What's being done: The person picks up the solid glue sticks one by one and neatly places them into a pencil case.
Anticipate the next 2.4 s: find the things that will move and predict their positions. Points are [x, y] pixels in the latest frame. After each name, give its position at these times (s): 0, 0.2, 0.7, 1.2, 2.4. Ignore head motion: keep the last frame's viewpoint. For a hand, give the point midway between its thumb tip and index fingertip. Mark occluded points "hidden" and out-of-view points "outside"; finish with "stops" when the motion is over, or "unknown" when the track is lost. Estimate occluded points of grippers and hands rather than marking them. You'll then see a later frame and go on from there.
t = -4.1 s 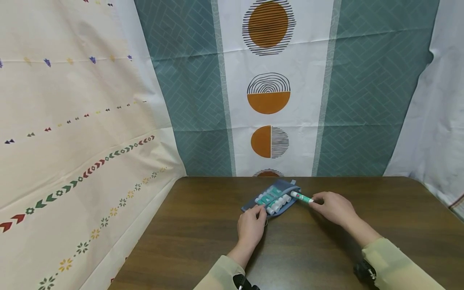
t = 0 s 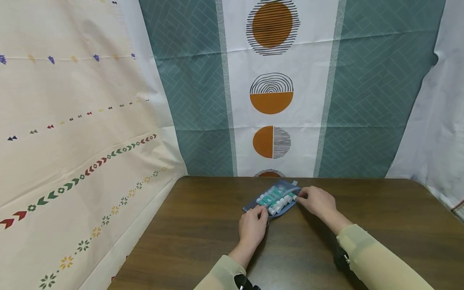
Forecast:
left hand: [264, 208] [264, 208] [264, 208] [264, 208] [273, 217]

